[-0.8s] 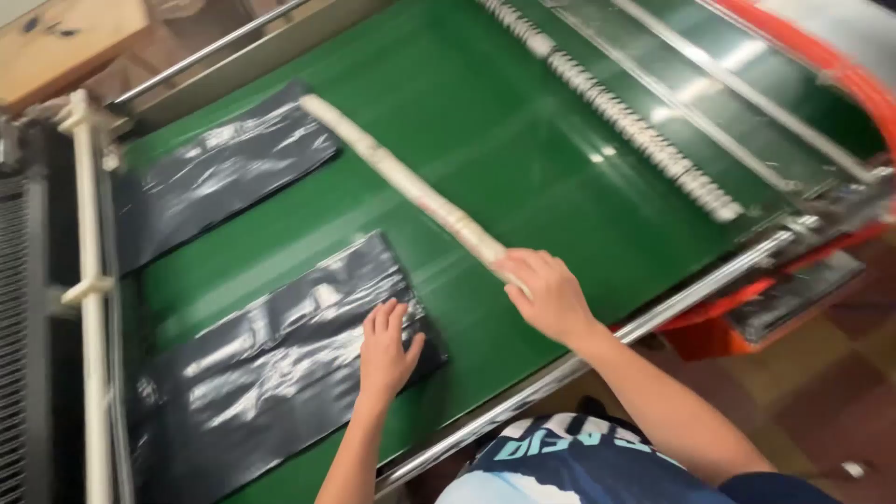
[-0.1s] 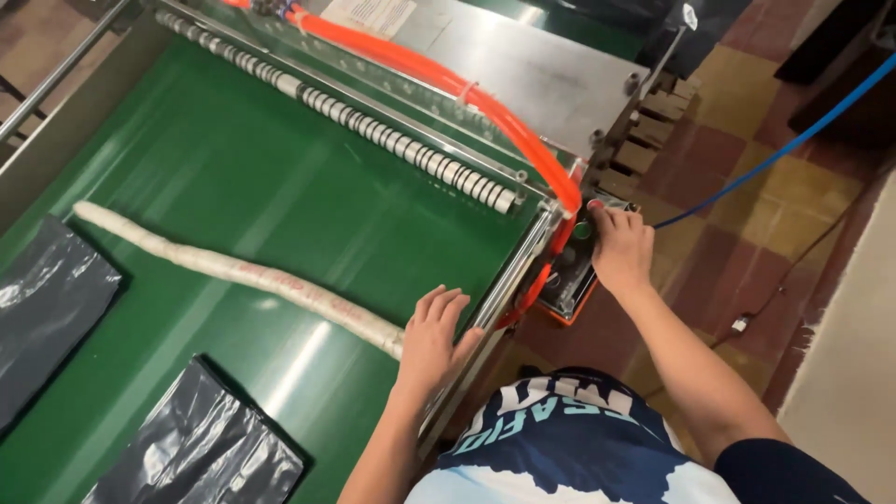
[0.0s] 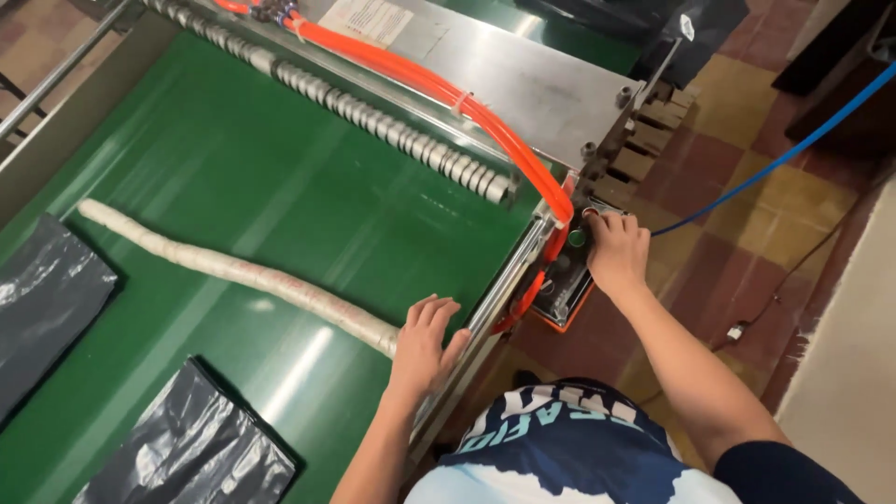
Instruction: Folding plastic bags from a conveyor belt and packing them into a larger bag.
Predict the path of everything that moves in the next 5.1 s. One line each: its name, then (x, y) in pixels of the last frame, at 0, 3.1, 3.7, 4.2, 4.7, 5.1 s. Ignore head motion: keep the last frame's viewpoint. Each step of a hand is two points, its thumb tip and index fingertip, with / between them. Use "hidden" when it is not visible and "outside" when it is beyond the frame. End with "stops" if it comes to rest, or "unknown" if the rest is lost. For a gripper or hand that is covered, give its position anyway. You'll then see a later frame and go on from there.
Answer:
stack of black plastic bags: (168, 469) (168, 469) outside outside (199, 498) outside
left hand: (469, 333)/(457, 309) (311, 460)/(289, 444) (281, 467)/(286, 451) outside (140, 472)/(153, 458) (158, 442)/(181, 436)
right hand: (598, 240)/(587, 218) (594, 240)/(588, 220) (553, 331)/(554, 323) (241, 415)/(237, 379) (207, 399)/(195, 392) (184, 453)/(168, 420)

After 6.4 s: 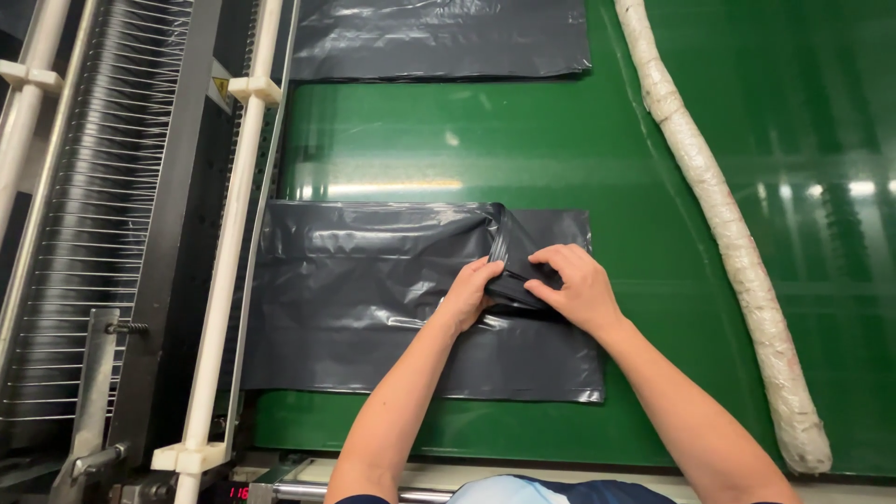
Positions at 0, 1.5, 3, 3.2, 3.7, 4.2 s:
long white wrapped rod: (722, 213) (722, 213) (852, 213) outside stops
stack of black plastic bags: (420, 301) (415, 304) (433, 314) (437, 318) (428, 307) (498, 242)
left hand: (504, 266)/(509, 263) (523, 276)/(516, 268) (493, 320)/(498, 304) (514, 317)/(514, 304) (549, 423)/(556, 424) (507, 313)/(492, 285)
right hand: (529, 278)/(533, 264) (530, 277)/(535, 282) (867, 280)/outside (710, 319)/(739, 261) (556, 284)/(546, 277) (662, 201)/(654, 193)

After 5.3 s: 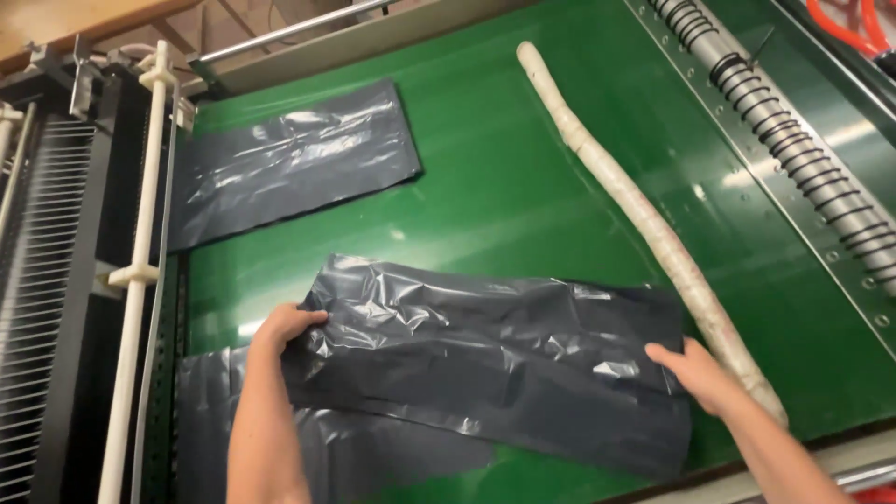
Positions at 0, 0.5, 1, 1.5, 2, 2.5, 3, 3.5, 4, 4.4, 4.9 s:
stack of black plastic bags: (490, 361) (567, 276) (570, 272) (553, 278) (558, 287) (542, 283) (538, 287) (540, 285) stops
left hand: (339, 316)/(318, 317) (464, 129)/(439, 95) (537, 416)/(544, 339) (531, 356)/(549, 354) (488, 408)/(502, 398) (617, 402)/(598, 347) (666, 355)/(649, 363) (672, 369)/(658, 369) (668, 357)/(653, 357) (647, 358)/(642, 362) (650, 336)/(643, 341)
right hand: (636, 345)/(653, 343) (670, 372)/(662, 365) (674, 350)/(662, 335) (601, 399)/(599, 358) (676, 331)/(661, 333) (673, 391)/(683, 364) (658, 375)/(665, 380) (659, 351)/(662, 349) (656, 354)/(652, 350) (680, 343)/(679, 343) (648, 383)/(643, 343)

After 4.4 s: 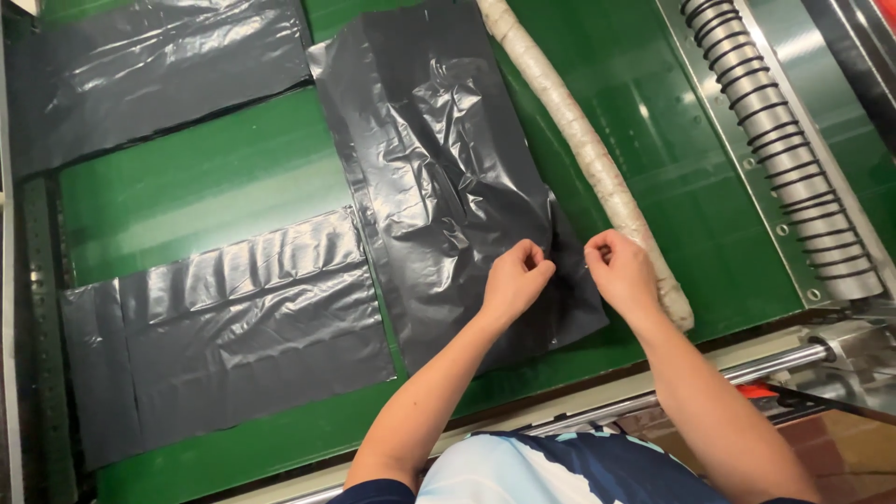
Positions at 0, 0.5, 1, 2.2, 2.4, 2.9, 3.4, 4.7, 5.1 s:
long white wrapped rod: (588, 148) (588, 148) (588, 148) (588, 148) (588, 148) (588, 148) (598, 106) (602, 111) (602, 111)
left hand: (546, 267)/(541, 272) (549, 245)/(544, 251) (530, 209)/(501, 178) (526, 200)/(497, 166) (529, 210)/(496, 169) (532, 361)/(509, 291) (474, 198)/(436, 162) (382, 160)/(357, 152) (501, 304)/(483, 257)
right hand: (587, 253)/(587, 252) (548, 292)/(551, 253) (539, 287)/(533, 278) (561, 304)/(565, 316) (556, 297)/(553, 298) (566, 246)/(559, 219) (620, 201)/(612, 171) (543, 277)/(577, 235) (538, 277)/(566, 257)

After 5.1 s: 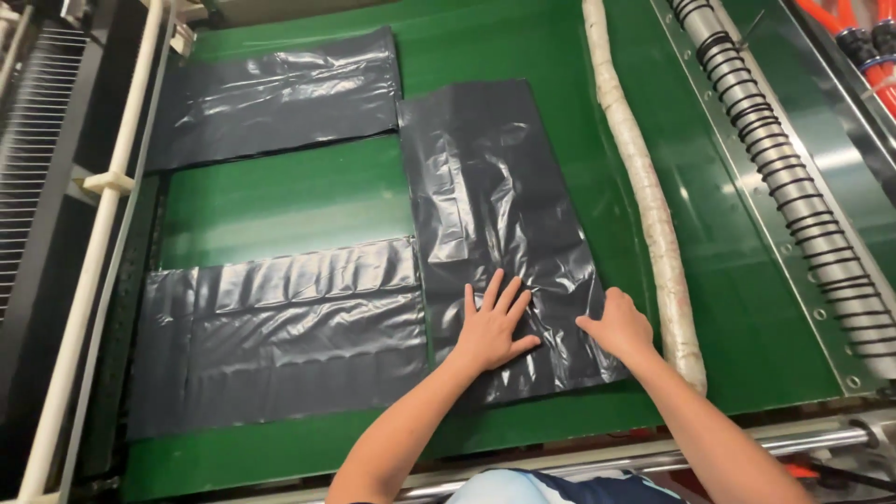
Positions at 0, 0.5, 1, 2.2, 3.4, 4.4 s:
stack of black plastic bags: (501, 235) (511, 241) (546, 293) (528, 304) (519, 249) (514, 253)
left hand: (540, 341)/(526, 296) (551, 419)/(530, 346) (472, 427)/(466, 417) (532, 313)/(547, 326) (434, 269)/(427, 254) (443, 330)/(425, 330)
right hand: (576, 323)/(603, 309) (581, 290)/(583, 286) (694, 339)/(653, 362) (628, 457)/(623, 454) (577, 175)/(569, 152) (597, 323)/(614, 298)

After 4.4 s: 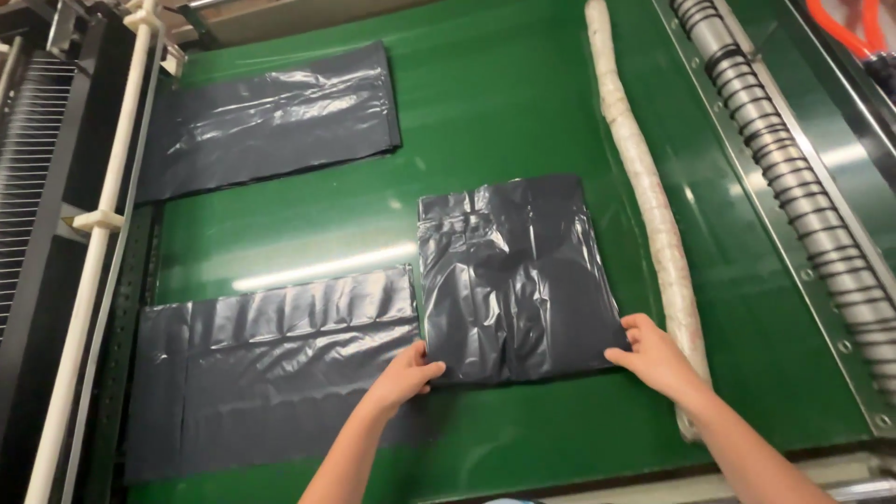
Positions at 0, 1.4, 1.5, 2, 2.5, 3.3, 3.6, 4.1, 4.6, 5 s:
left hand: (443, 363)/(424, 363) (457, 364)/(438, 348) (460, 365)/(436, 347) (444, 351)/(437, 344) (432, 342)/(430, 341) (449, 343)/(441, 337) (446, 339)/(434, 325) (443, 343)/(438, 332) (449, 367)/(431, 356) (451, 384)/(435, 375)
right hand: (605, 352)/(622, 323) (627, 373)/(628, 357) (619, 376)/(624, 358) (614, 353)/(625, 349) (594, 375)/(620, 330) (479, 367)/(463, 351) (510, 340)/(497, 330) (608, 316)/(590, 312) (618, 366)/(629, 356) (616, 363)/(625, 354)

